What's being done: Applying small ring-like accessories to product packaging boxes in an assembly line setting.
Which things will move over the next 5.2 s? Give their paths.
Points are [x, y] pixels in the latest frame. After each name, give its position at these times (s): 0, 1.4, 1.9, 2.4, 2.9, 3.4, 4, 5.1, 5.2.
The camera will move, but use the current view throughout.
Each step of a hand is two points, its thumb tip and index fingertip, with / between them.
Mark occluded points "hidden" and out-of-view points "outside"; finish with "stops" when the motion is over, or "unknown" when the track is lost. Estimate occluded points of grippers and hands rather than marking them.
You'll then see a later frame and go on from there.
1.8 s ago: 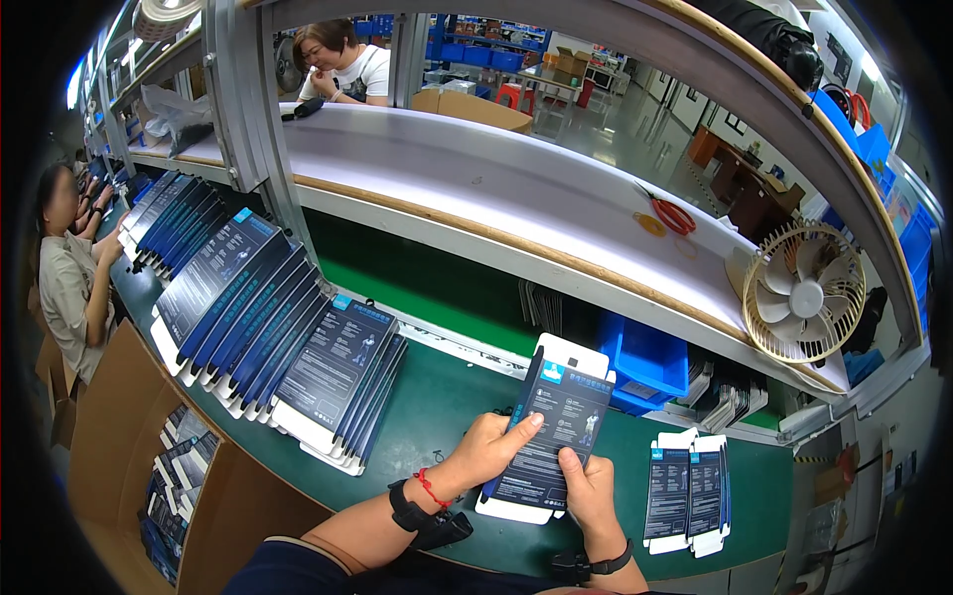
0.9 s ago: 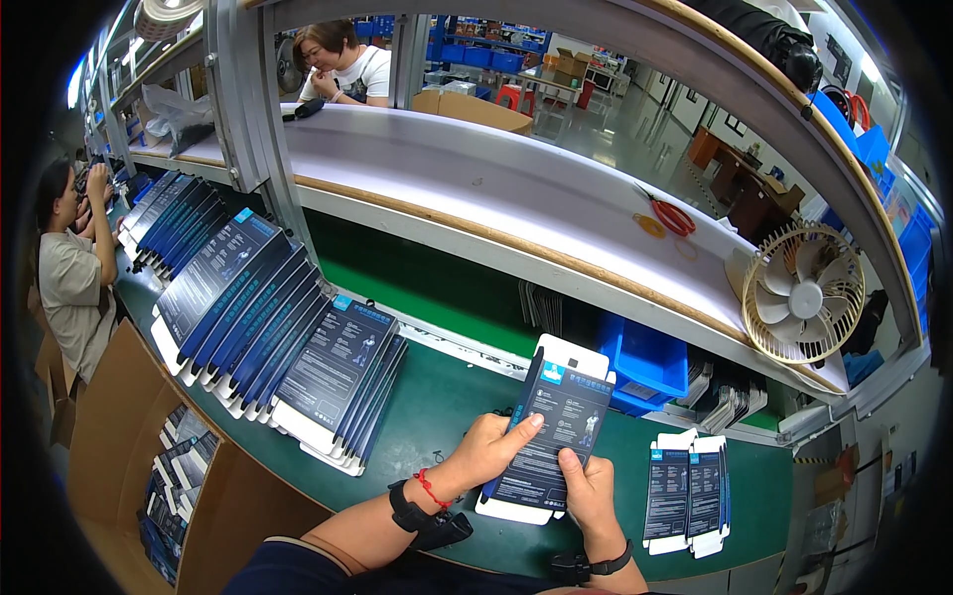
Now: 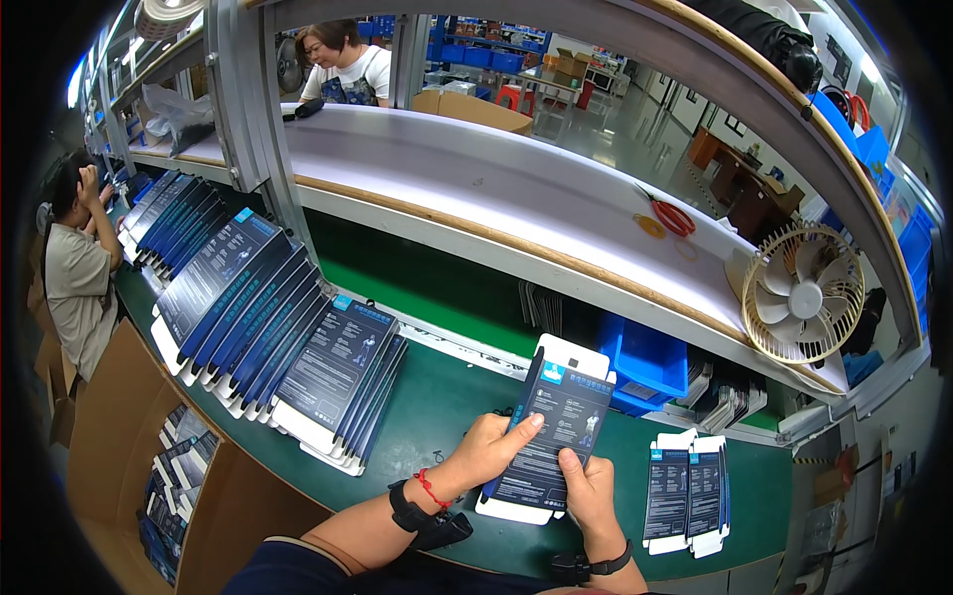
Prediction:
dark blue packaging box: [551, 431] [552, 430] [552, 431] [552, 430] [553, 430] [553, 431] [540, 433] [571, 459] [571, 459]
left hand: [536, 416]/[535, 446] [536, 416]/[540, 443] [536, 416]/[538, 445] [536, 416]/[539, 443] [538, 416]/[539, 444] [536, 416]/[542, 440] [532, 411]/[527, 432] [594, 407]/[606, 358] [594, 411]/[607, 364]
right hand: [562, 452]/[547, 456] [561, 452]/[547, 455] [562, 451]/[547, 456] [561, 452]/[546, 456] [562, 452]/[548, 455] [567, 449]/[552, 456] [643, 397]/[675, 373] [656, 395]/[669, 388] [654, 396]/[667, 389]

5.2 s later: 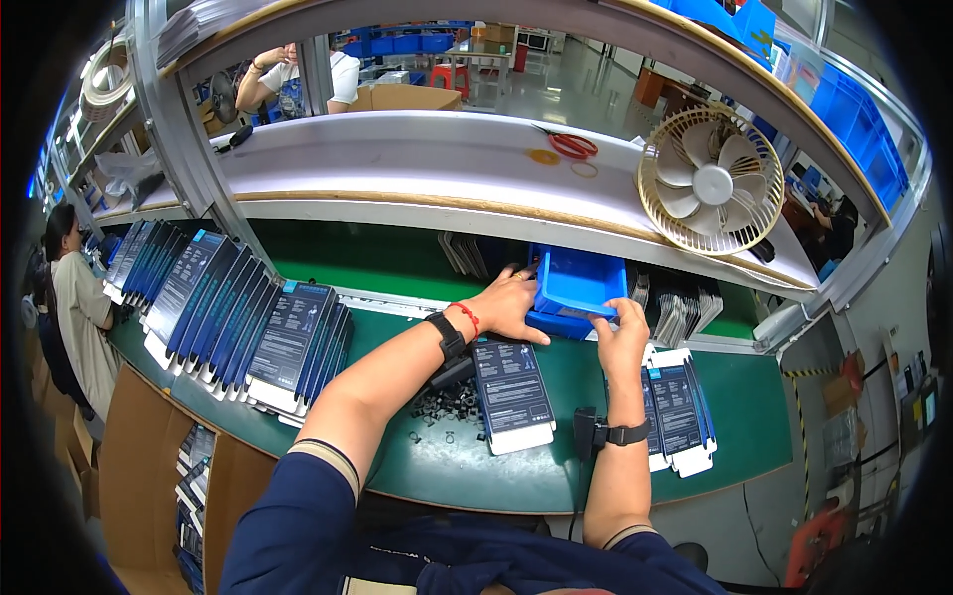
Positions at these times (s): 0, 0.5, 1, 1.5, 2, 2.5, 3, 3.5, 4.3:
left hand: [541, 343]/[548, 297] [534, 341]/[551, 301] [535, 335]/[547, 296] [541, 342]/[559, 290] [542, 341]/[559, 296] [541, 341]/[554, 281] [512, 328]/[509, 262] [467, 329]/[461, 295] [474, 361]/[471, 352]
right hand: [597, 317]/[608, 307] [587, 318]/[598, 309] [590, 316]/[601, 308] [589, 317]/[601, 308] [588, 317]/[600, 308] [590, 317]/[601, 308] [587, 313]/[601, 298] [590, 304]/[609, 288] [532, 361]/[540, 348]

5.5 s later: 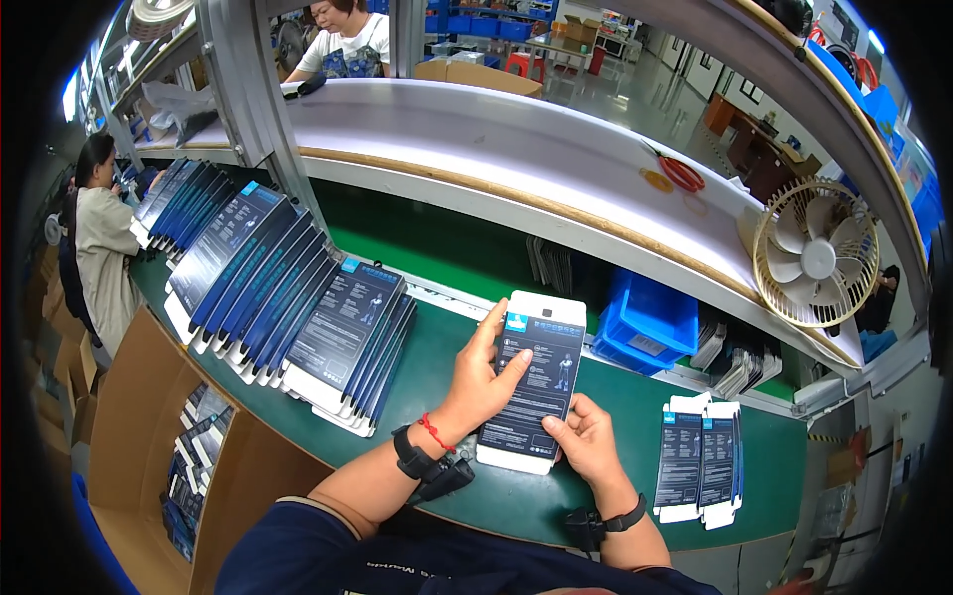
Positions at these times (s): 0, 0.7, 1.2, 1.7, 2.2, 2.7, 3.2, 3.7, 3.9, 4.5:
dark blue packaging box: [533, 384] [530, 397] [504, 396] [505, 395] [510, 399] [510, 401] [503, 404] [519, 400] [551, 391] [552, 391]
left hand: [527, 354]/[507, 303] [547, 394]/[540, 327] [549, 430]/[531, 328] [549, 425]/[539, 330] [550, 428]/[546, 345] [553, 428]/[549, 349] [548, 431]/[571, 359] [550, 442]/[583, 370] [545, 437]/[568, 352] [547, 431]/[568, 349]
right hand: [545, 417]/[545, 407] [580, 396]/[576, 383] [565, 406]/[546, 400] [575, 401]/[551, 393] [578, 399]/[578, 364] [574, 403]/[575, 365] [574, 408]/[569, 383] [578, 405]/[587, 384] [615, 391]/[620, 383] [623, 390]/[629, 381]

